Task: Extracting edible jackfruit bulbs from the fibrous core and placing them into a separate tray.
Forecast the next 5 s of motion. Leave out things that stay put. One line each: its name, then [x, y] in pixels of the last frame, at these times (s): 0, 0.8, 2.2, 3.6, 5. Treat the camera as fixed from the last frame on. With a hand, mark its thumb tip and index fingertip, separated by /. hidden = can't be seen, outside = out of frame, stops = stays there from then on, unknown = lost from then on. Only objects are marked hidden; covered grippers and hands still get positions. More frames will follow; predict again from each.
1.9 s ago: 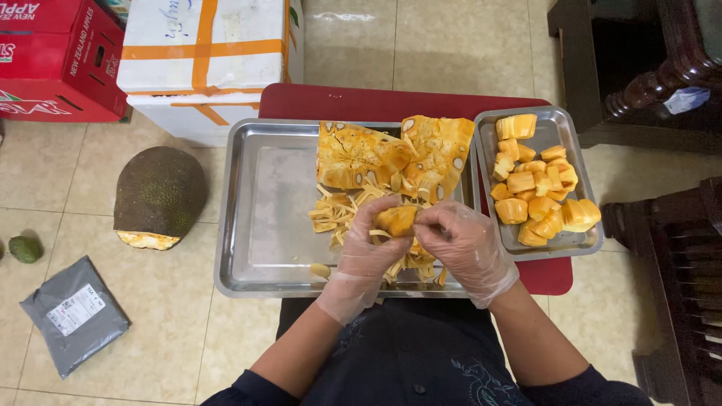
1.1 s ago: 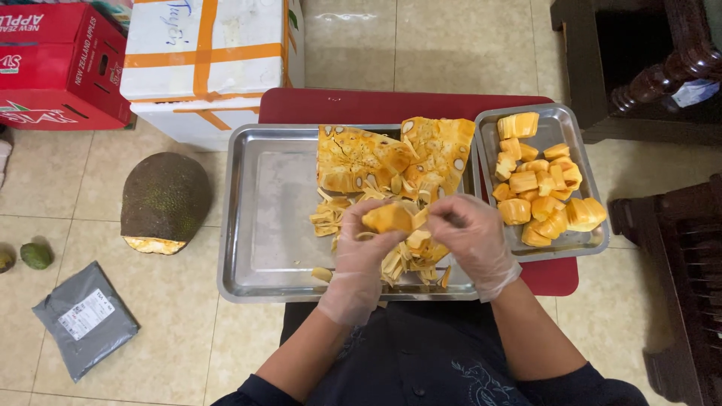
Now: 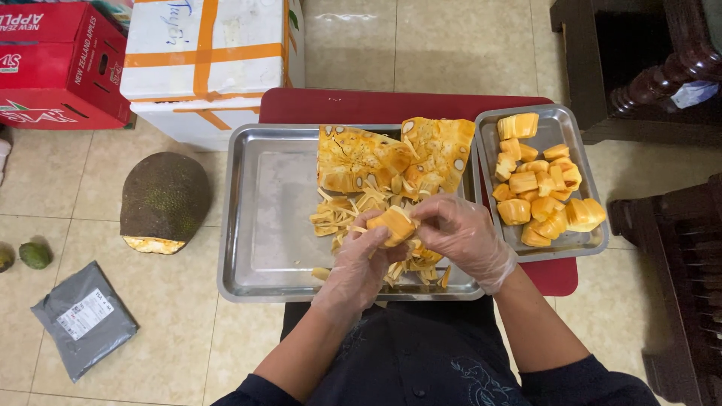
yellow jackfruit bulb: [391, 226] [394, 230] [359, 187] [381, 210] [388, 215]
left hand: [386, 231]/[382, 217] [389, 239]/[392, 211] [343, 192]/[361, 179] [388, 226]/[382, 190] [371, 214]/[382, 190]
right hand: [420, 224]/[412, 215] [430, 213]/[426, 204] [387, 230]/[407, 238] [396, 225]/[397, 215] [421, 219]/[419, 209]

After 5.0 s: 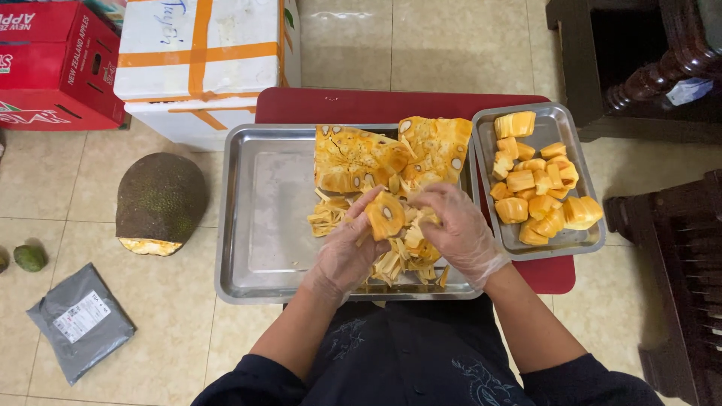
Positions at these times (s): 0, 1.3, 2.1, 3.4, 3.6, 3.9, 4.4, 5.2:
yellow jackfruit bulb: [385, 214] [394, 223] [392, 229] [394, 241] [395, 242] [395, 242] [397, 247] [396, 256]
left hand: [368, 214]/[379, 189] [400, 239]/[397, 204] [400, 253]/[400, 202] [408, 257]/[407, 234] [401, 257]/[408, 231] [403, 250]/[407, 225] [406, 257]/[409, 235] [398, 279]/[404, 265]
right hand: [418, 219]/[415, 208] [400, 222]/[413, 232] [407, 231]/[415, 234] [389, 248]/[387, 227] [411, 252]/[384, 226] [412, 246]/[389, 220] [408, 254]/[398, 233] [408, 259]/[381, 231]

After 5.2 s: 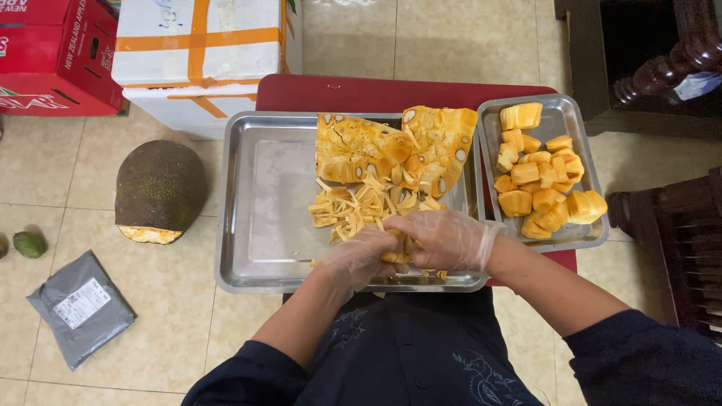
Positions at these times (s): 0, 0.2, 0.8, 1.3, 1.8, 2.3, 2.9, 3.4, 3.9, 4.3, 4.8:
yellow jackfruit bulb: [397, 248] [398, 248] [399, 237] [399, 251] [401, 250] [403, 246] [405, 246] [388, 221] [397, 216] [405, 212] [402, 211]
left hand: [399, 271]/[405, 257] [400, 254]/[408, 236] [409, 240]/[412, 220] [415, 242]/[415, 241] [409, 252]/[414, 239] [407, 243]/[409, 237] [401, 254]/[414, 233] [394, 244]/[383, 187] [358, 190]/[388, 184] [392, 208]/[391, 187] [394, 212]/[387, 185]
right hand: [410, 251]/[383, 222] [414, 251]/[389, 227] [403, 238]/[385, 208] [407, 257]/[385, 219] [410, 242]/[398, 233] [422, 229]/[403, 223] [429, 226]/[418, 223] [421, 219]/[414, 186] [391, 248]/[409, 205] [414, 229]/[426, 213] [423, 216]/[427, 220]

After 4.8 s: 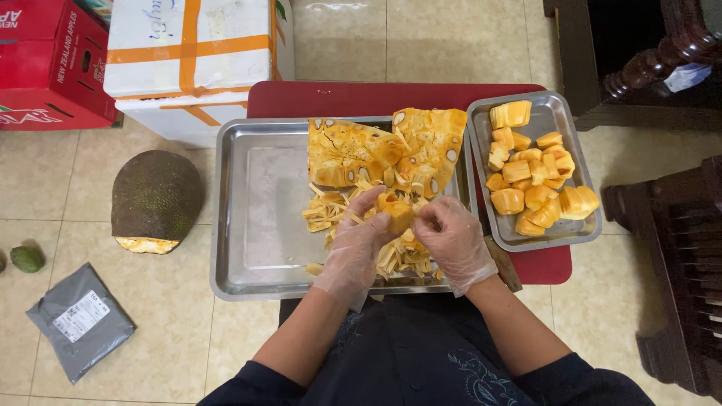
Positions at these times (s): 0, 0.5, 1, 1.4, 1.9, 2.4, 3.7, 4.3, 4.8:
yellow jackfruit bulb: [395, 213] [393, 186] [459, 150] [520, 135] stops
left hand: [386, 215]/[379, 188] [374, 184]/[376, 170] [445, 130]/[443, 129] [440, 130]/[438, 134] [411, 142]/[436, 143] [374, 162]/[394, 166] [326, 184]/[316, 176] [366, 230]/[363, 196] [329, 232]/[341, 201]
right hand: [415, 217]/[420, 221] [428, 242]/[433, 239] [412, 274]/[415, 277] [427, 267]/[430, 269] [414, 197]/[422, 172] [397, 199]/[405, 185] [428, 177]/[423, 156] [384, 214]/[401, 215] [414, 230]/[409, 192]

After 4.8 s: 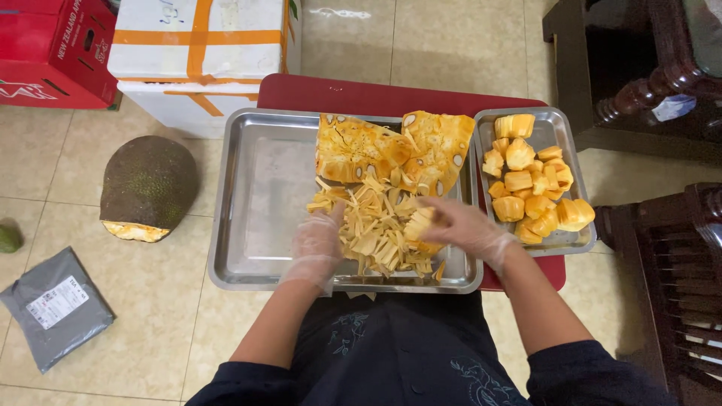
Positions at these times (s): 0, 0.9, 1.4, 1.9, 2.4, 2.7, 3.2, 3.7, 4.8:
fibrous jackfruit chunk: [423, 230] [428, 233] [444, 221] [400, 207] [403, 222] [409, 235] [403, 236] [391, 218] [378, 227]
small pale jackfruit bulb: hidden hidden hidden hidden hidden hidden [431, 210] [430, 184] [430, 184]
left hand: [327, 235]/[342, 206] [379, 238]/[375, 220] [383, 216]/[379, 210] [398, 222]/[382, 202] [419, 247]/[394, 211] [416, 255]/[400, 217] [410, 256]/[402, 208] [387, 227]/[372, 201] [362, 209]/[382, 212]
right hand: [416, 239]/[413, 201] [425, 241]/[440, 201] [442, 228]/[457, 190] [430, 212]/[427, 191] [403, 239]/[400, 185] [410, 233]/[403, 200] [438, 198]/[424, 183] [427, 210]/[431, 186] [434, 219]/[407, 200]

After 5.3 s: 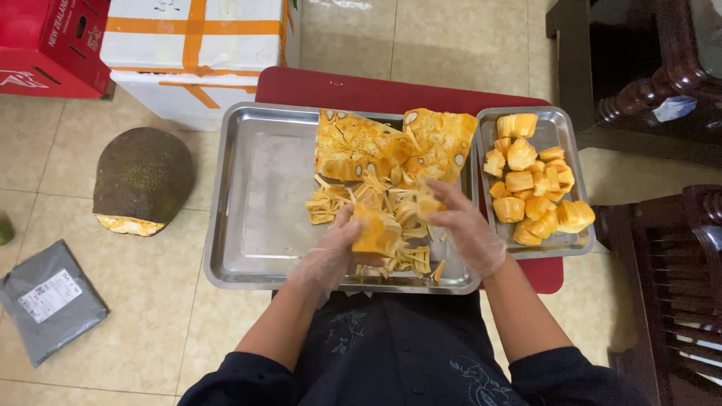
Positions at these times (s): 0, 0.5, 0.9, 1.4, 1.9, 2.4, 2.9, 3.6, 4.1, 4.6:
fibrous jackfruit chunk: [373, 232] [387, 229] [400, 216] [408, 223] [382, 242] [368, 221] [377, 215] [388, 222] [384, 213] [382, 190]
jackfruit bulb with pale fibers: [426, 206] [426, 268] stops
ragged jackfruit bulb piece: hidden hidden hidden hidden [437, 220] [407, 215] hidden hidden hidden hidden
left hand: [364, 222]/[368, 205] [361, 194]/[370, 186] [407, 236]/[390, 200] [399, 236]/[393, 206] [367, 227]/[398, 214] [347, 222]/[367, 191] [374, 223]/[368, 194] [373, 218]/[370, 203] [362, 209]/[374, 196] [372, 198]/[366, 182]
right hand: [423, 216]/[423, 178] [392, 234]/[386, 202] [407, 224]/[410, 193] [427, 213]/[420, 193] [446, 197]/[417, 196] [412, 224]/[411, 191] [399, 220]/[397, 210] [398, 223]/[398, 205] [422, 207]/[423, 200] [398, 209]/[397, 187]

